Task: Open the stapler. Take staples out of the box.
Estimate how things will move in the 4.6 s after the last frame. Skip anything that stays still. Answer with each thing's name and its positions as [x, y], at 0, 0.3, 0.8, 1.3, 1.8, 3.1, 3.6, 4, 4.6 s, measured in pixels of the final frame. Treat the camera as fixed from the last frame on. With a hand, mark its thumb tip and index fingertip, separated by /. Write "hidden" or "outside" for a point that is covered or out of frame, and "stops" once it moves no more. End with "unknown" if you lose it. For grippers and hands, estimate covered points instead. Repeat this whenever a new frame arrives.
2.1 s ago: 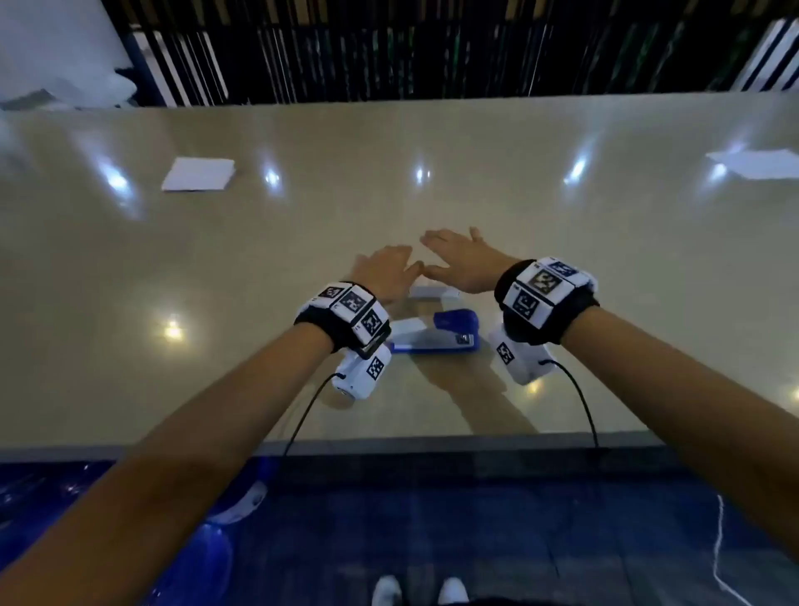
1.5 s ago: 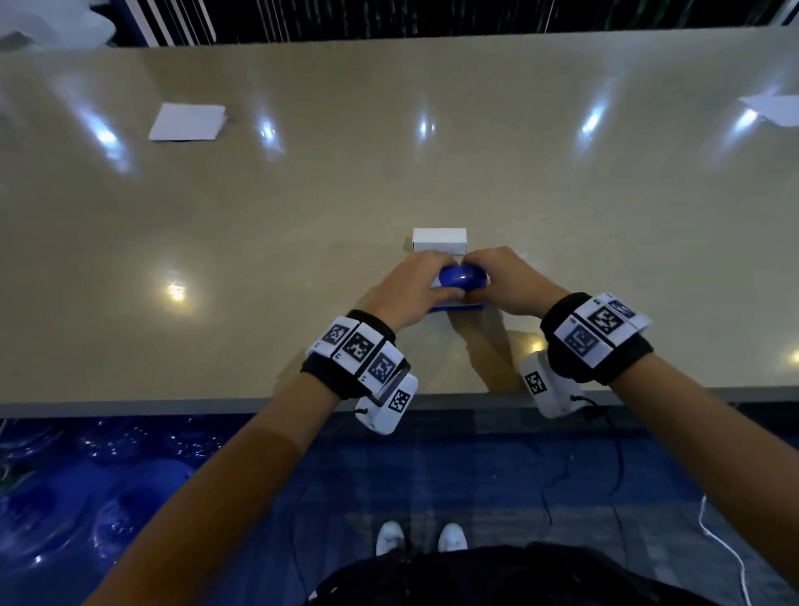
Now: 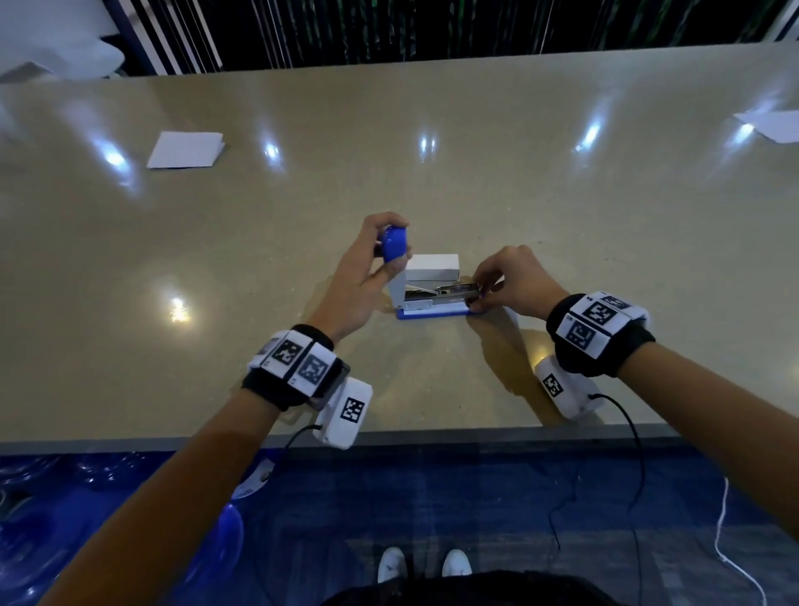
blue and white stapler: [422, 294] [407, 298] [398, 302] [417, 304] stops
small white staple box: [433, 266] [433, 266] [433, 266] [437, 266] [446, 241] [438, 317] [432, 314] [423, 302] [418, 291]
left hand: [404, 259]/[406, 228] [362, 275]/[356, 247] [348, 312]/[345, 292] [429, 278]/[431, 254] [445, 260]/[443, 241] [454, 322]/[452, 311] [448, 319]/[446, 311] [445, 313]/[438, 299] [441, 300]/[431, 284]
right hand: [470, 310]/[473, 291] [471, 310]/[473, 291] [473, 309]/[472, 288] [461, 276]/[461, 256] [455, 247]/[461, 232] [449, 329]/[460, 319] [441, 323]/[460, 311] [451, 310]/[461, 289] [454, 294]/[447, 292]

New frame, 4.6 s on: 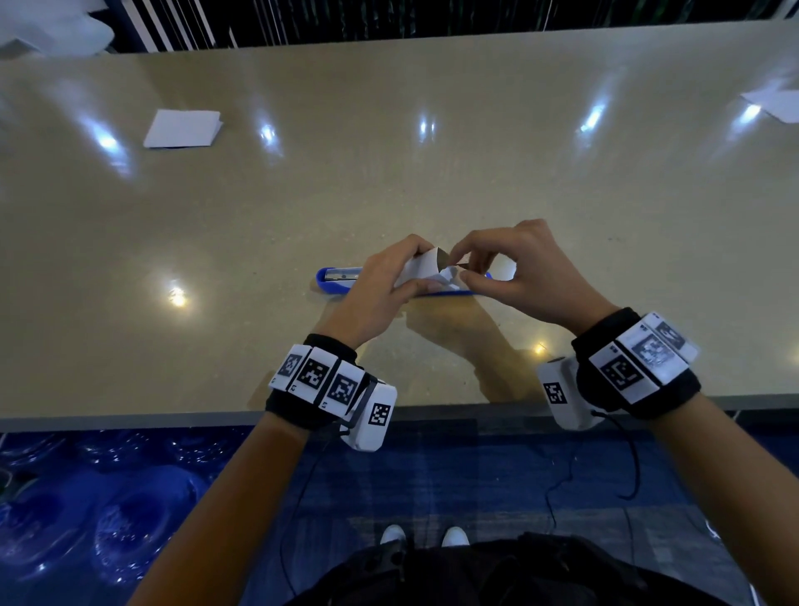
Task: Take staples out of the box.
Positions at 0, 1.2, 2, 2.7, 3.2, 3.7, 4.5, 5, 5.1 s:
small white staple box: [424, 267] [424, 266] [443, 234] [435, 235] [429, 245] [431, 249] [426, 256] stops
silver strip of staples: hidden hidden hidden hidden [459, 242] [461, 238] [456, 233] [476, 217] [487, 213]
left hand: [447, 277]/[436, 262] [448, 285]/[448, 251] [458, 251]/[464, 218] [454, 250]/[449, 226] [453, 259]/[446, 230] [456, 258]/[458, 227] [453, 257]/[463, 222] [442, 266]/[437, 217] [440, 267]/[435, 218]
right hand: [460, 270]/[453, 269] [437, 278]/[441, 256] [459, 248]/[448, 237] [470, 238]/[463, 228] [471, 238]/[469, 228] [477, 230]/[466, 219] [472, 234]/[475, 212] [499, 207]/[494, 210] [510, 206]/[503, 211]

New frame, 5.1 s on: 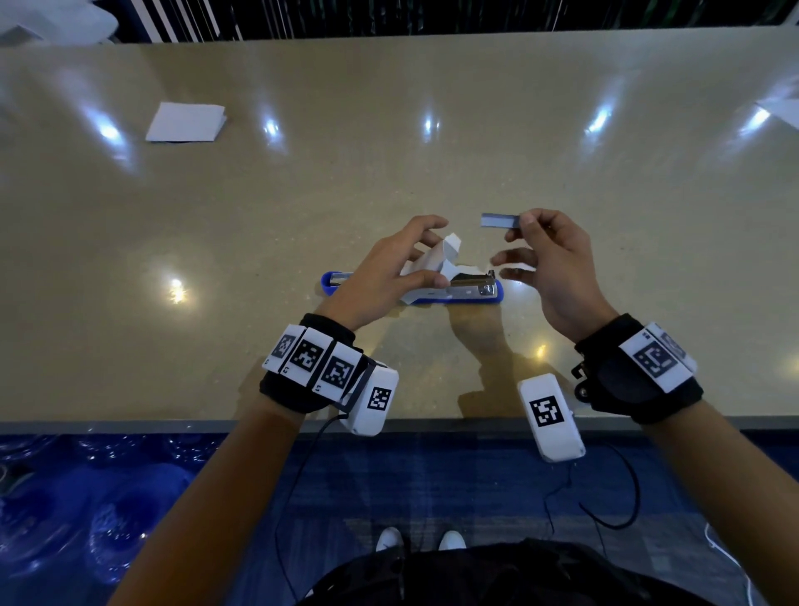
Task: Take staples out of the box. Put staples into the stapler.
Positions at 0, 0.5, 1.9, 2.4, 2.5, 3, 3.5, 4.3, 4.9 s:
silver strip of staples: [501, 221] [502, 229] [486, 232] [482, 236] [485, 235] [474, 239] [476, 243] [472, 245] [466, 258]
left hand: [450, 275]/[446, 224] [452, 279]/[456, 234] [459, 256]/[461, 244] [463, 249]/[459, 230] [464, 247]/[459, 233] [467, 255]/[466, 234] [463, 253]/[459, 240] [473, 266]/[464, 242] [470, 270]/[470, 261]
right hand: [525, 214]/[517, 219] [529, 223]/[521, 226] [516, 219]/[511, 223] [509, 222]/[507, 223] [513, 223]/[512, 221] [500, 220]/[502, 221] [500, 224]/[503, 223] [494, 225]/[495, 224] [485, 240]/[488, 240]

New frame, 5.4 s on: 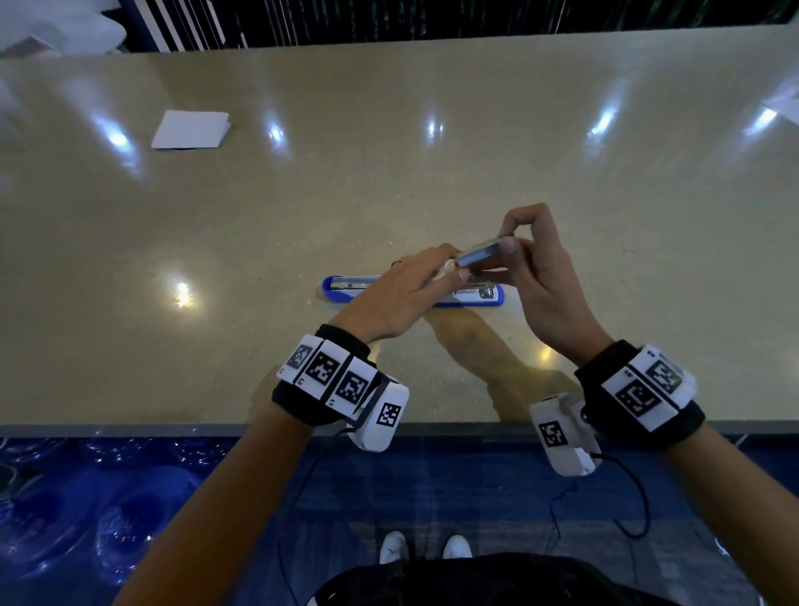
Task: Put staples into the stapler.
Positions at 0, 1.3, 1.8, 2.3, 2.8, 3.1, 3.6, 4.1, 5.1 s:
small white staple box: [444, 269] [440, 348] stops
silver strip of staples: [478, 254] [468, 251] [465, 261] [478, 276] stops
left hand: [468, 267]/[466, 273] [461, 250]/[468, 255] [454, 262]/[459, 257] [473, 278]/[472, 272] [476, 280]/[478, 276] [480, 280]/[476, 277] [468, 277]/[463, 280] [463, 270]/[462, 273] [465, 263]/[456, 271]
right hand: [501, 237]/[502, 236] [483, 239]/[481, 233] [484, 297]/[490, 256] [480, 337]/[491, 279] [478, 337]/[488, 279] [478, 336]/[487, 280] [506, 289]/[496, 273] [505, 286]/[488, 271] [496, 281]/[488, 262]

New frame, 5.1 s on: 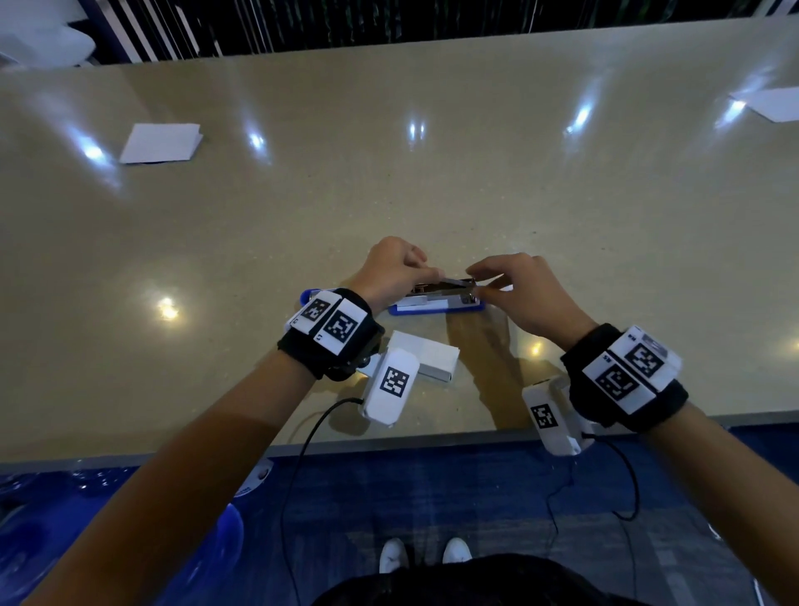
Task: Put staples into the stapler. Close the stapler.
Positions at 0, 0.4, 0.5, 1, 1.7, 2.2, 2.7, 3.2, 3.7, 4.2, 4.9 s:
blue and white stapler: [418, 301] [418, 301] [418, 301] [418, 301] [418, 301] [418, 301] [400, 298] [412, 290] [451, 286] [442, 287] [428, 257]
small white staple box: [424, 356] [424, 356] [424, 356] [424, 356] [424, 356] [424, 356] [424, 356] [424, 356] [424, 356] [424, 356] [433, 322]
left hand: [443, 269]/[435, 277] [446, 258]/[439, 263] [446, 257]/[439, 264] [450, 274]/[449, 253] [447, 290]/[447, 279] [442, 294]/[444, 278] [339, 319]/[336, 295] [379, 268]/[375, 241] [465, 289]/[459, 267] [453, 290]/[449, 264] [430, 330]/[430, 309]
right hand: [475, 286]/[467, 266] [464, 285]/[459, 276] [465, 282]/[458, 278] [463, 274]/[463, 271] [463, 281]/[462, 275] [464, 287]/[460, 265] [484, 320]/[470, 293] [483, 314]/[471, 304] [508, 319]/[485, 289] [488, 288]/[472, 262] [456, 270]/[453, 249]

